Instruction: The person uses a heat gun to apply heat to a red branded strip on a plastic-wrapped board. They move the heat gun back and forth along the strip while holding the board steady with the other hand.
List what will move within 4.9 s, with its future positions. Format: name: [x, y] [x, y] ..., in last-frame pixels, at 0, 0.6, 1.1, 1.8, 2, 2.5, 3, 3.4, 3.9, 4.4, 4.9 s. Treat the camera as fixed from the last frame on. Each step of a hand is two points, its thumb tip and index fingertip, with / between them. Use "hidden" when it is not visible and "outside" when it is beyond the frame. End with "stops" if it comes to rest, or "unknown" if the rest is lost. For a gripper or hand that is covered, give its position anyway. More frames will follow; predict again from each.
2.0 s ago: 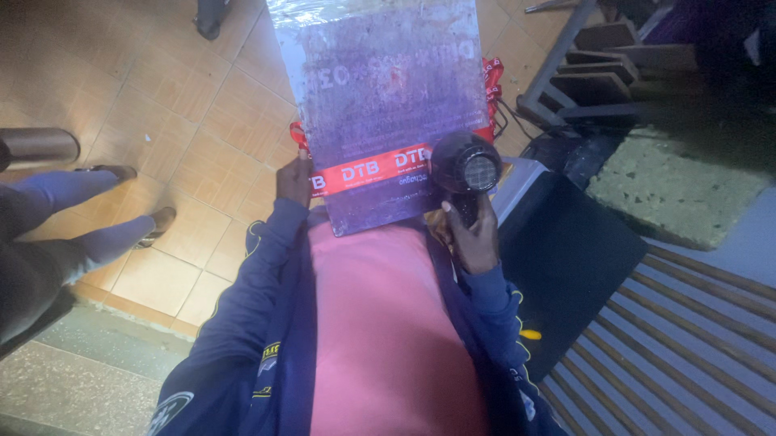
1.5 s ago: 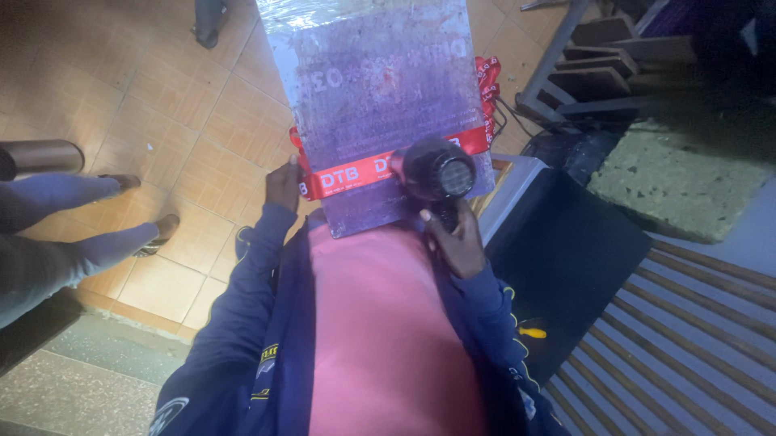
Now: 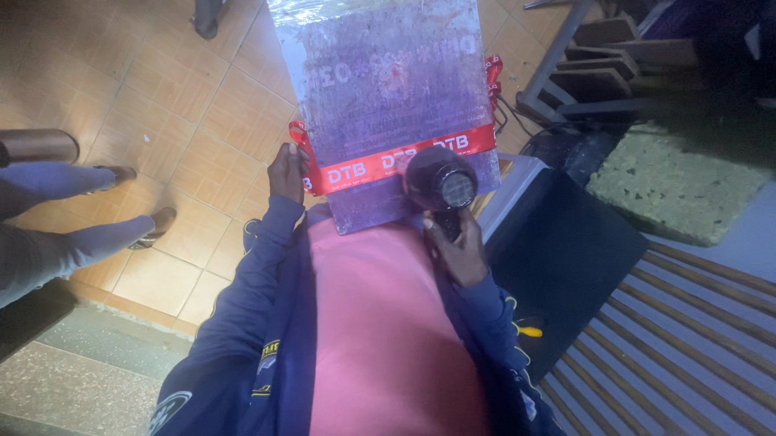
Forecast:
black heat gun: [441, 182] [439, 176] [472, 161] [455, 176] [460, 177] [468, 178] [447, 181] [456, 174] [467, 181] [494, 167] [492, 161]
red DTB branded ribbon: [398, 160] [402, 158] [400, 165] [408, 163] stops
left hand: [289, 146]/[306, 161] [291, 146]/[306, 149] [255, 166]/[278, 173] [309, 149]/[321, 162] [308, 149]/[323, 163] [310, 149]/[325, 164] [315, 147]/[330, 164] [315, 148]/[331, 165] [315, 145]/[331, 163] stops
right hand: [422, 226]/[431, 208] [421, 219]/[431, 198] [452, 194]/[466, 175] [437, 214]/[444, 203] [444, 214]/[450, 207] [451, 214]/[457, 207] [428, 221]/[436, 208] [435, 214]/[442, 206] [445, 218]/[453, 212] [472, 201]/[479, 193] [470, 193]/[482, 185]

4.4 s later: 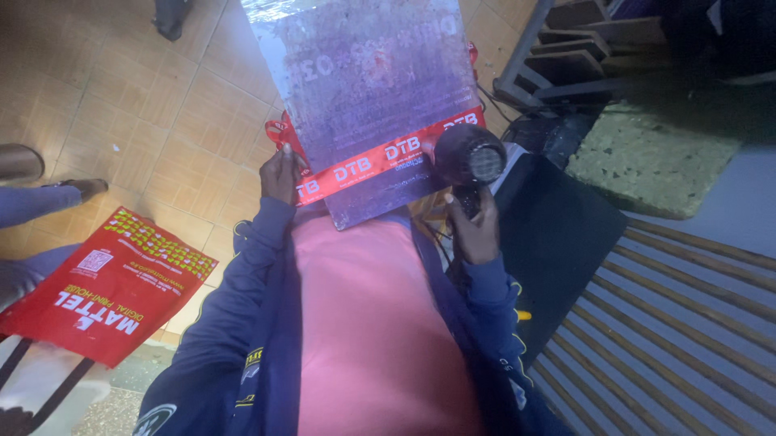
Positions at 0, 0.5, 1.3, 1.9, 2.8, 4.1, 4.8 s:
black heat gun: [470, 157] [468, 152] [458, 160] [466, 158] [461, 160] [460, 166] [422, 182]
left hand: [286, 145]/[304, 165] [283, 146]/[302, 166] [250, 164]/[264, 174] [288, 153]/[294, 177] [287, 151]/[296, 173] [250, 157]/[262, 183] [287, 155]/[296, 169]
right hand: [451, 193]/[458, 184] [449, 186]/[460, 176] [444, 195]/[451, 191] [450, 193]/[457, 186] [448, 194]/[458, 187] [444, 203]/[455, 194] [410, 220]/[423, 203]

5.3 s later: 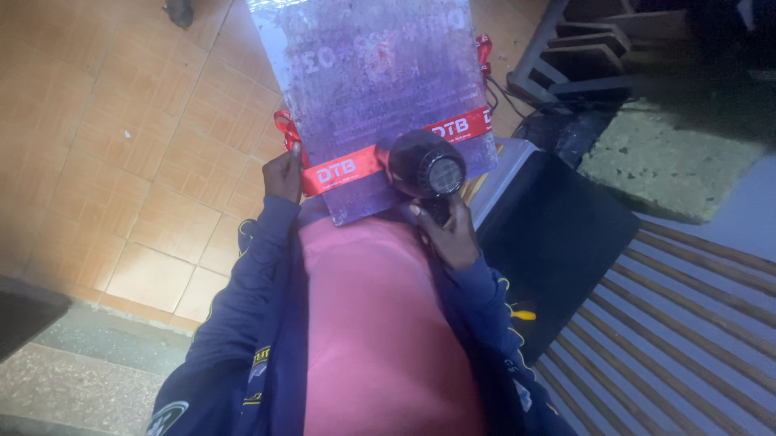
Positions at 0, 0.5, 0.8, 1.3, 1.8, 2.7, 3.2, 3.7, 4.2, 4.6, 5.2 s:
black heat gun: [427, 167] [429, 167] [432, 175] [433, 172] [436, 170] [442, 157] [391, 182] [376, 183] [428, 165] [439, 162] [434, 161]
left hand: [297, 148]/[301, 173] [296, 141]/[302, 169] [297, 139]/[301, 170] [284, 137]/[297, 160] [291, 134]/[298, 137] [328, 175]/[316, 171] [292, 156]/[310, 172] [266, 151]/[297, 174] [295, 162]/[296, 182] [302, 158]/[309, 164] [313, 188]/[307, 176]
right hand: [412, 210]/[423, 199] [412, 212]/[424, 196] [417, 217]/[425, 207] [416, 212]/[428, 200] [417, 210]/[425, 199] [421, 197]/[431, 184] [383, 223]/[392, 199] [372, 224]/[386, 192] [415, 210]/[425, 191] [420, 202]/[427, 192] [419, 202]/[427, 192]

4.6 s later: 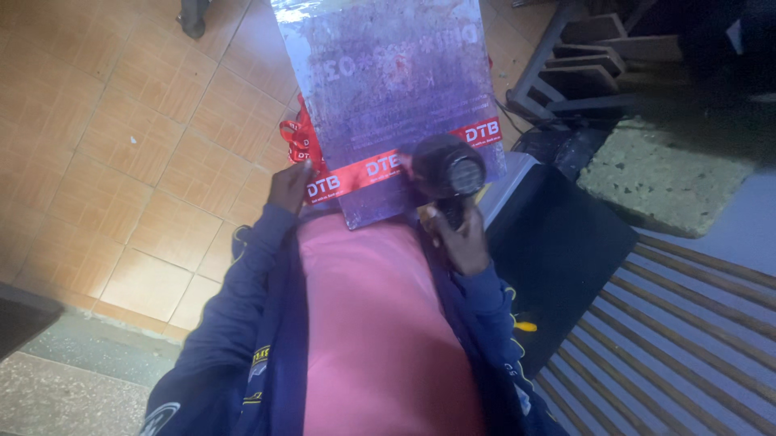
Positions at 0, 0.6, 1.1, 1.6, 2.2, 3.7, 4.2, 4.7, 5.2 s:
black heat gun: [449, 170] [443, 169] [414, 184] [423, 190] [436, 187] [436, 192] [445, 177] [443, 171] [459, 163]
left hand: [312, 165]/[318, 171] [321, 194]/[316, 182] [319, 175]/[315, 186] [317, 160]/[319, 178] [333, 182]/[328, 177] [330, 188]/[321, 182] [318, 194]/[309, 182] [326, 189]/[318, 188] [324, 186]/[317, 184]
right hand: [430, 208]/[436, 198] [428, 208]/[436, 198] [406, 225]/[415, 199] [412, 228]/[422, 213] [420, 224]/[433, 206] [424, 235]/[434, 213] [423, 217]/[430, 206] [424, 212]/[434, 200] [441, 200]/[453, 188]

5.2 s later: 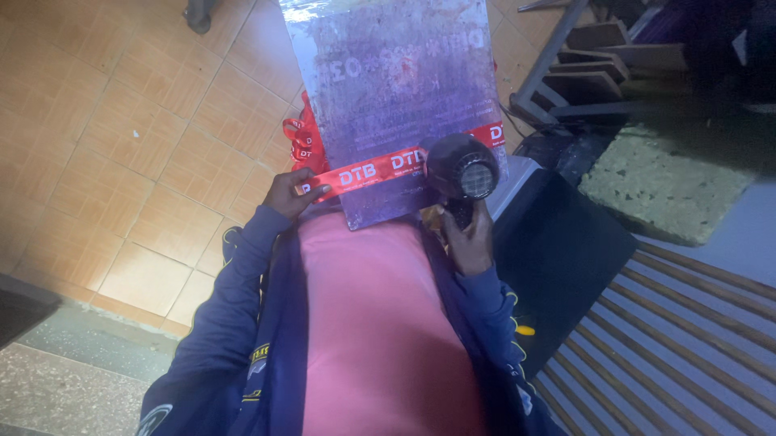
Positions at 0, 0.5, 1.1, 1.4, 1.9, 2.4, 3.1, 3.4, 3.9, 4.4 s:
black heat gun: [462, 170] [469, 174] [458, 179] [466, 181] [482, 168] [469, 175] [436, 178] [454, 165] [490, 159] [478, 168]
left hand: [327, 188]/[320, 186] [323, 181]/[317, 176] [324, 180]/[316, 177] [320, 183]/[313, 179] [334, 196]/[323, 194] [324, 197]/[310, 194] [334, 183]/[324, 176] [344, 173]/[333, 169] [336, 176]/[329, 173] [304, 186]/[295, 183]
right hand: [443, 205]/[455, 194] [454, 210]/[463, 198] [438, 220]/[447, 206] [450, 221]/[461, 198] [467, 216]/[480, 189] [457, 219]/[466, 194] [434, 224]/[442, 198] [449, 213]/[456, 187] [478, 207]/[487, 184] [468, 208]/[475, 188]

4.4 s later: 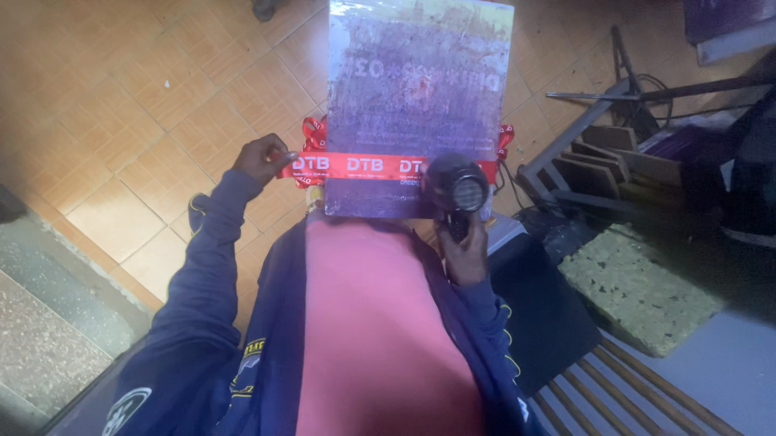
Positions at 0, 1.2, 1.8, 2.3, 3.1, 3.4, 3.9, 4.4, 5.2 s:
black heat gun: [457, 187] [421, 182] [431, 181] [443, 184] [437, 178] [464, 186] [459, 179] [447, 177] [470, 179]
left hand: [295, 157]/[288, 152] [324, 162]/[314, 156] [320, 151]/[312, 153] [317, 150]/[311, 151] [319, 151]/[314, 151] [316, 154]/[312, 153] [315, 152]/[313, 151] [324, 163]/[317, 158] [295, 157]/[290, 152]
right hand: [437, 221]/[450, 205] [407, 222]/[419, 200] [408, 222]/[422, 202] [424, 224]/[435, 208] [416, 215]/[428, 198] [441, 223]/[452, 214] [434, 217]/[445, 205] [423, 214]/[436, 197] [441, 216]/[453, 206]

